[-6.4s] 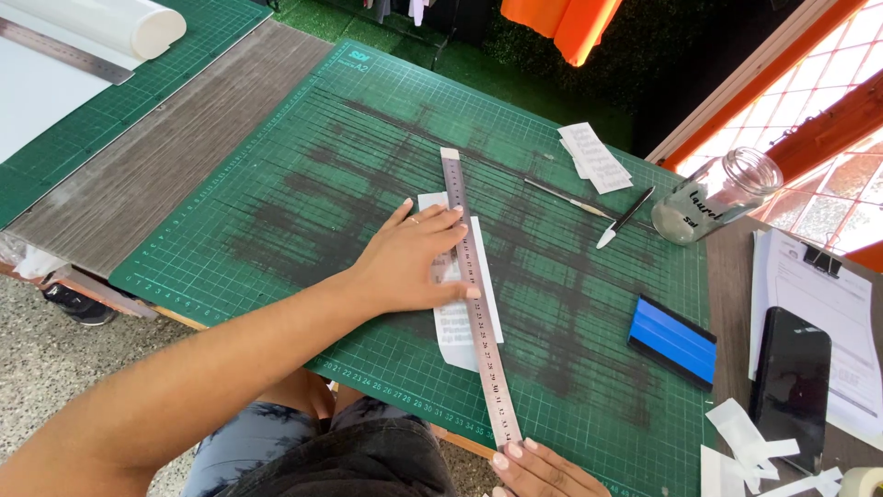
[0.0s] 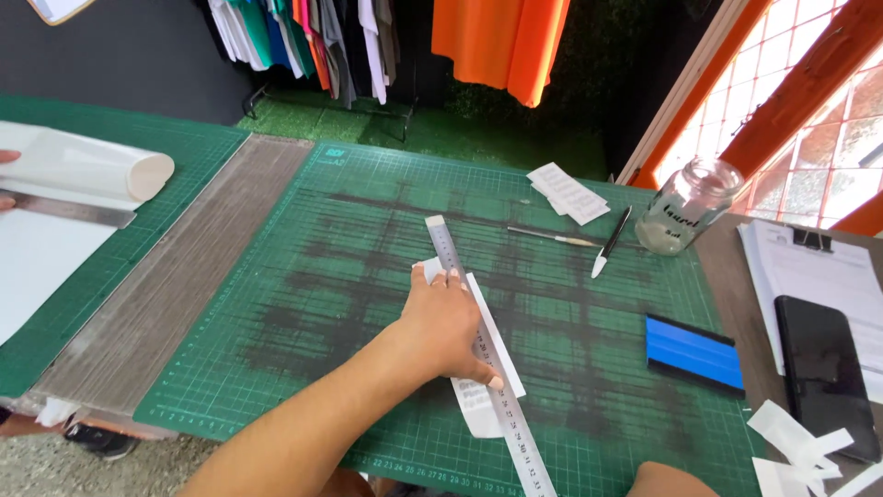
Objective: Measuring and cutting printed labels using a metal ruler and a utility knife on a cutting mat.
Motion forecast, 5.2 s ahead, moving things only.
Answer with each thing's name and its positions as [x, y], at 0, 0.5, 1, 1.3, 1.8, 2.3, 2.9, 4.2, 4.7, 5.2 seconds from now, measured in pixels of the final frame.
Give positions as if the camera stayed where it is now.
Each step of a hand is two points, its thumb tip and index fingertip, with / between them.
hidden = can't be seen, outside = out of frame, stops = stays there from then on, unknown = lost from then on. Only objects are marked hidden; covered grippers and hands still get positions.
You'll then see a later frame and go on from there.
short steel ruler with white tip: [490, 359] [490, 367] [498, 365] [483, 293] [503, 364] [512, 383] [509, 379] [502, 374] [501, 368] [509, 375]
white printed label sheet: [472, 352] [467, 357] [494, 404] [490, 388] [483, 361] [485, 357] [485, 352] [477, 353] stops
red and black utility knife: hidden [237, 205] [237, 205] [274, 220] [436, 117] [621, 254] [618, 322] [488, 303] [521, 367] [576, 463]
left hand: [503, 389]/[462, 295] [499, 384]/[459, 296] [506, 373]/[472, 290] [491, 364]/[457, 279] [517, 388]/[473, 290] [522, 399]/[476, 295] [521, 406]/[476, 287] [511, 406]/[475, 295] [520, 410]/[476, 287] [524, 408]/[477, 287]

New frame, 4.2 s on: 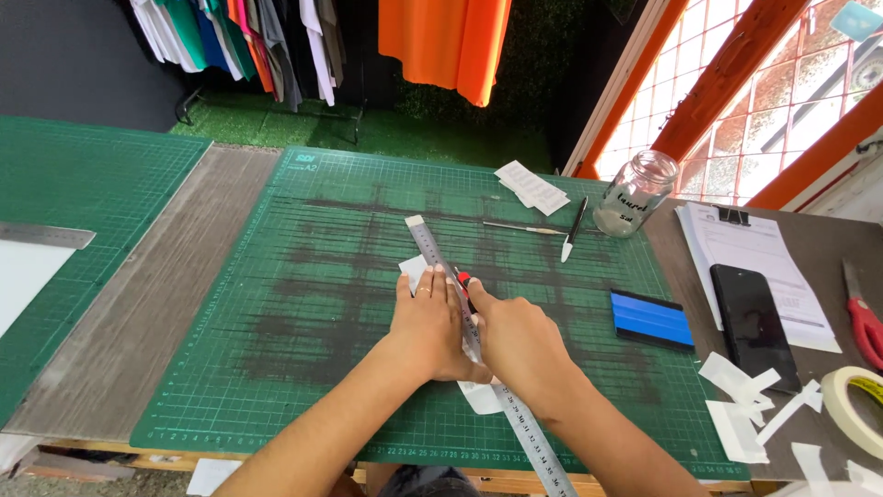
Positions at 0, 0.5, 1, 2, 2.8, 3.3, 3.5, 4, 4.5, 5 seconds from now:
red and black utility knife: [468, 290] [501, 344] [554, 423] [598, 310] stops
thin white paper strip: hidden [493, 292] [493, 292] [493, 292] [493, 299] [491, 295] [499, 295] [510, 298] [516, 303] [520, 298]
short white paper strip: hidden hidden [526, 361] [526, 361] [526, 361] [526, 361] [526, 361] [526, 361] [525, 364] [564, 427]
left hand: [494, 382]/[450, 286] [501, 385]/[451, 278] [505, 382]/[451, 278] [493, 378]/[450, 287] [480, 340]/[478, 343] [483, 325]/[485, 333] [479, 312]/[484, 321] [480, 295]/[488, 299] [464, 307]/[483, 315] [461, 314]/[489, 312]
right hand: [484, 323]/[472, 292] [523, 400]/[511, 350] outside/[564, 420] [533, 338]/[504, 327] [509, 294]/[493, 293] [515, 298]/[497, 296] [520, 312]/[500, 303] [518, 319]/[488, 312] [573, 363]/[523, 349] [576, 446]/[556, 412]

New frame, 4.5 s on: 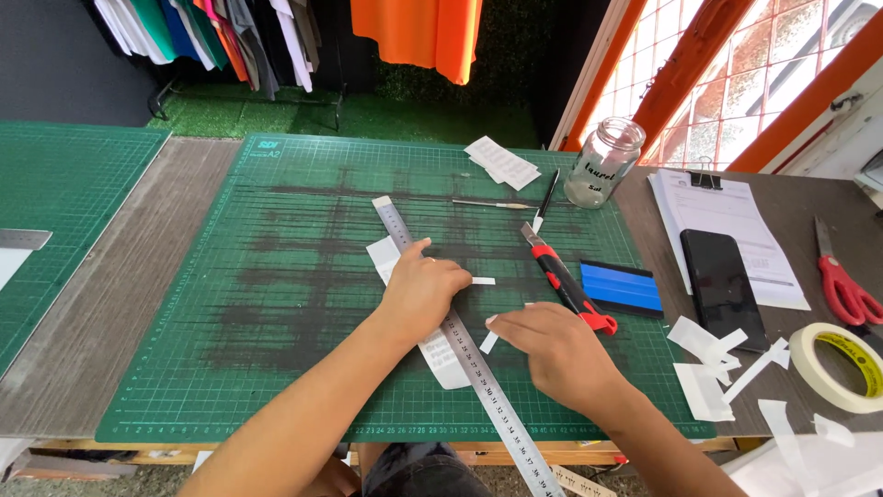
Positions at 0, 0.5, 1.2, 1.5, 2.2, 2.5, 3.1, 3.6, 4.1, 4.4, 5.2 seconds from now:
short steel ruler with white tip: [459, 335] [461, 341] [459, 339] [459, 337] [461, 340] [462, 339] [464, 343] [458, 344] [458, 344] [466, 327] [602, 327]
thin white paper strip: [481, 280] [485, 276] [486, 279] [485, 280] [488, 275] [483, 276] [770, 377] hidden hidden hidden hidden
short white paper strip: [490, 341] [528, 400] hidden hidden hidden hidden hidden hidden hidden hidden hidden
left hand: [434, 288]/[455, 295] [432, 295]/[460, 291] [441, 276]/[461, 281] [428, 287]/[447, 293] [466, 270]/[467, 226] [469, 276]/[470, 219] [455, 256]/[464, 237] [391, 333]/[396, 313] [436, 405]/[444, 384] [436, 404]/[443, 387] [400, 371]/[437, 360]
right hand: [541, 337]/[490, 327] [544, 418]/[524, 386] [580, 453]/[571, 447] [580, 476]/[570, 448] [505, 277]/[487, 274] [497, 271]/[479, 271] [767, 373]/[768, 368] [754, 349]/[758, 340] [553, 457]/[549, 409] [569, 458]/[563, 420] [637, 386]/[631, 354]

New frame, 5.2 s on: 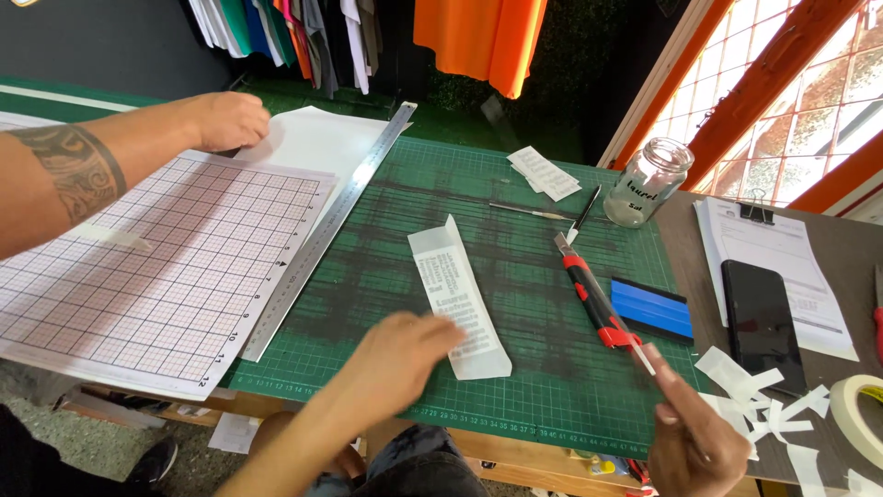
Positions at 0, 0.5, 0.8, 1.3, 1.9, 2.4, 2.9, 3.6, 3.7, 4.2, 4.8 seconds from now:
short steel ruler with white tip: [628, 338] [529, 302] [518, 293] [518, 293] [518, 293] [518, 293] [518, 293] [518, 293] [518, 293] [518, 293] [526, 295]
white printed label sheet: [458, 298] [460, 302] [438, 295] [418, 385] [426, 385] [434, 380] [434, 380] [433, 374] [433, 377] [429, 374] [416, 363]
left hand: [423, 349]/[460, 344] [457, 266]/[462, 270] [421, 269]/[418, 299] [394, 409]/[404, 406] [376, 410]/[378, 412] [391, 393]/[376, 403] [388, 396]/[400, 377] [386, 422]/[407, 397] [368, 420]/[392, 398] [343, 408]/[355, 402] [319, 351]/[341, 330]
right hand: [659, 405]/[656, 371] [562, 445]/[558, 392] [513, 412]/[547, 362] [486, 441]/[479, 430] [504, 441]/[500, 427] [503, 407]/[514, 419] [500, 402]/[518, 405] [438, 454]/[452, 406] [465, 450]/[475, 405] [526, 425]/[507, 405] [570, 438]/[590, 401]

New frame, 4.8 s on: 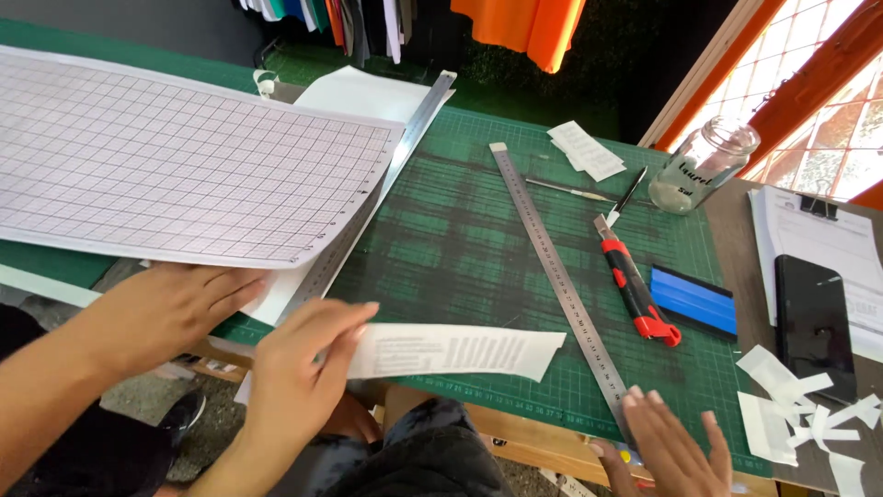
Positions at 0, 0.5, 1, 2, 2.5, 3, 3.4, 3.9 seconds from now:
short steel ruler with white tip: [563, 287] [569, 300] [538, 297] [530, 300] [513, 297] [532, 276] [539, 286] [537, 292]
white printed label sheet: [448, 351] [448, 339] [455, 316] [458, 319] [458, 319] [460, 317] [475, 307] [469, 306]
long steel ruler: [379, 186] [379, 186] [379, 186] [430, 176] [392, 187] [400, 184] stops
left hand: [350, 332]/[373, 312] [469, 434]/[484, 370] [497, 394]/[493, 341] [433, 310]/[445, 316] [344, 317]/[345, 318] [467, 426]/[460, 337] [487, 386]/[474, 318] [531, 345]/[521, 284]
right hand: [598, 437]/[622, 400] [622, 469]/[623, 442] [541, 459]/[548, 439] [538, 463]/[543, 440] [515, 443]/[519, 427] [558, 421]/[554, 410] [540, 432]/[544, 429] [524, 448]/[523, 437]

